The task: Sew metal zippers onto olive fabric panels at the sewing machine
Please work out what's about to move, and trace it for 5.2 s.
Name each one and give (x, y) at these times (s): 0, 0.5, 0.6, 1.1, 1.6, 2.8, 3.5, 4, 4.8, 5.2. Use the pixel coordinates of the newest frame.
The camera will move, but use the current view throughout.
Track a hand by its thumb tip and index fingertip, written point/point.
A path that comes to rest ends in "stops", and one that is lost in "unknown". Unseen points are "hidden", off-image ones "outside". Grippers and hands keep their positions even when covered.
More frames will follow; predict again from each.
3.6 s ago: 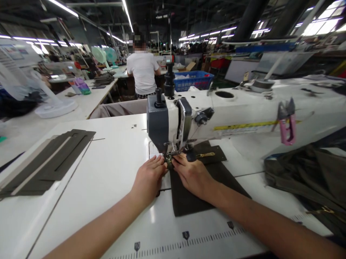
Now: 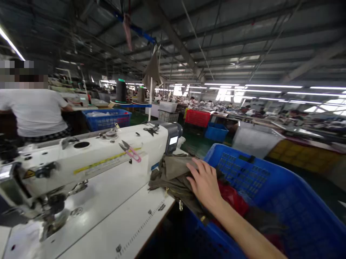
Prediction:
olive fabric panel with metal zipper: (178, 173) (121, 233) outside outside outside outside (114, 252) (109, 252) (104, 257) (98, 256)
right hand: (190, 175)/(186, 171) (137, 191)/(130, 194) (111, 210)/(98, 218) outside outside outside (120, 201)/(125, 199) outside/(74, 239) (80, 257)/(69, 243) outside/(61, 248)

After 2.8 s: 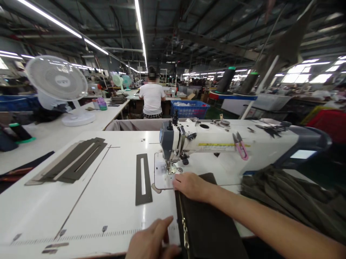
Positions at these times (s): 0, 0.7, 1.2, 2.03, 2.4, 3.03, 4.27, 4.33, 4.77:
olive fabric panel with metal zipper: (208, 223) (209, 207) (207, 205) (202, 204) (198, 200) (200, 210) (204, 200) (203, 202) (204, 204)
slotted olive zipper facing strip: (143, 178) (143, 178) (143, 178) (151, 201) (156, 220) (153, 222) (168, 202) (166, 203) (174, 214)
left hand: (172, 240)/(175, 212) (192, 230)/(184, 183) (193, 237)/(184, 180) (155, 254)/(156, 201) (146, 240)/(163, 207) (159, 194)/(165, 181) unknown
right hand: (176, 184)/(177, 185) (211, 175)/(213, 176) (188, 195)/(183, 178) (187, 191)/(180, 179) (182, 188)/(177, 178) (183, 197)/(176, 183) (180, 190)/(174, 175) (180, 190)/(174, 175) (183, 198)/(175, 180)

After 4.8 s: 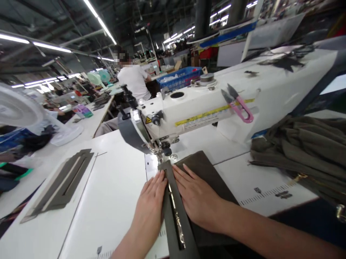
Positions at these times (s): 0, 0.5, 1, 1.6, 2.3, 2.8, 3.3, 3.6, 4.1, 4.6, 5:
olive fabric panel with metal zipper: (204, 194) (194, 180) (191, 173) (191, 176) (193, 179) (190, 171) (190, 176) (190, 177) (190, 169) (185, 160) (183, 157)
slotted olive zipper facing strip: (175, 210) (174, 199) (172, 191) (173, 192) (175, 194) (170, 183) (169, 180) (169, 180) (168, 175) (166, 168) (165, 163)
left hand: (160, 194)/(168, 180) (159, 181)/(165, 172) (157, 176)/(164, 167) (157, 176)/(164, 168) (159, 174)/(164, 167) (158, 175)/(164, 167) (160, 193)/(166, 180) (162, 193)/(168, 185) (162, 185)/(168, 179) (162, 172)/(165, 170) (158, 170)/(163, 166)
right hand: (178, 195)/(165, 177) (176, 182)/(162, 169) (177, 180)/(162, 165) (174, 180)/(161, 166) (172, 178)/(161, 165) (171, 195)/(163, 178) (173, 213)/(166, 207) (175, 218)/(168, 212) (172, 207)/(167, 201) (167, 187)/(163, 185) (166, 180)/(161, 181)

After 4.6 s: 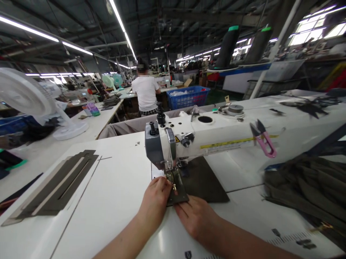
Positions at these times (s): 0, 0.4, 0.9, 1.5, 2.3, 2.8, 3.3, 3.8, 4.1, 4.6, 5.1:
olive fabric panel with metal zipper: (199, 181) (196, 178) (196, 179) (198, 180) (200, 177) (200, 178) (199, 175) (198, 177) (199, 175) (198, 176) (196, 172)
slotted olive zipper facing strip: (175, 186) (174, 180) (174, 187) (173, 183) (175, 179) (176, 178) (176, 180) (175, 185) (176, 183) (175, 183) (174, 178)
left hand: (172, 190)/(174, 188) (167, 186)/(172, 183) (166, 195)/(162, 209) (174, 203)/(175, 205) (174, 200)/(177, 202) (174, 201)/(177, 201) (177, 208)/(178, 208) (173, 209)/(177, 201) (173, 209)/(178, 199) (175, 206)/(178, 200) (174, 194)/(176, 190)
right hand: (179, 210)/(172, 206) (177, 201)/(171, 201) (177, 178)/(174, 183) (178, 177)/(175, 179) (181, 170)/(180, 171) (181, 169)/(182, 169) (183, 171)/(182, 171) (187, 197)/(177, 193) (186, 197)/(177, 194) (186, 200)/(177, 196) (184, 188)/(177, 188)

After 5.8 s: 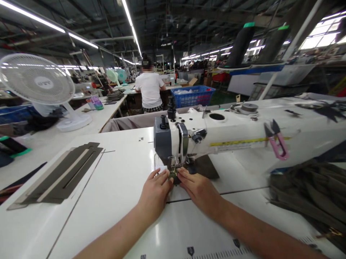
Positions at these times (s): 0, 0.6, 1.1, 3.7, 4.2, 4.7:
olive fabric panel with metal zipper: (199, 168) (198, 166) (198, 167) (211, 203) (208, 195) (208, 197)
slotted olive zipper facing strip: (175, 174) (175, 172) (175, 172) (200, 177) (203, 173) (206, 172)
left hand: (171, 183)/(175, 183) (172, 178)/(175, 179) (171, 177)/(173, 179) (175, 187)/(177, 185) (169, 177)/(172, 175) (172, 182)/(176, 179)

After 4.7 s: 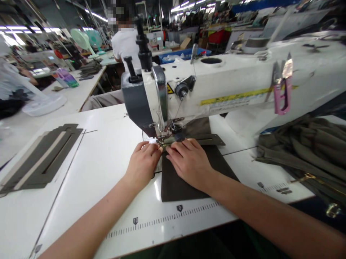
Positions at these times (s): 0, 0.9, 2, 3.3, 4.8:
olive fabric panel with metal zipper: (195, 164) (195, 162) (191, 160) (168, 193) (198, 173)
slotted olive zipper facing strip: (194, 141) (192, 138) (188, 137) (183, 178) (174, 182)
left hand: (158, 155)/(163, 152) (160, 151)/(163, 151) (157, 150)/(160, 150) (167, 171)/(174, 167) (160, 166)/(166, 164)
right hand: (168, 156)/(166, 151) (169, 154)/(165, 143) (167, 150)/(162, 144) (190, 199)/(178, 187) (191, 135)/(184, 131)

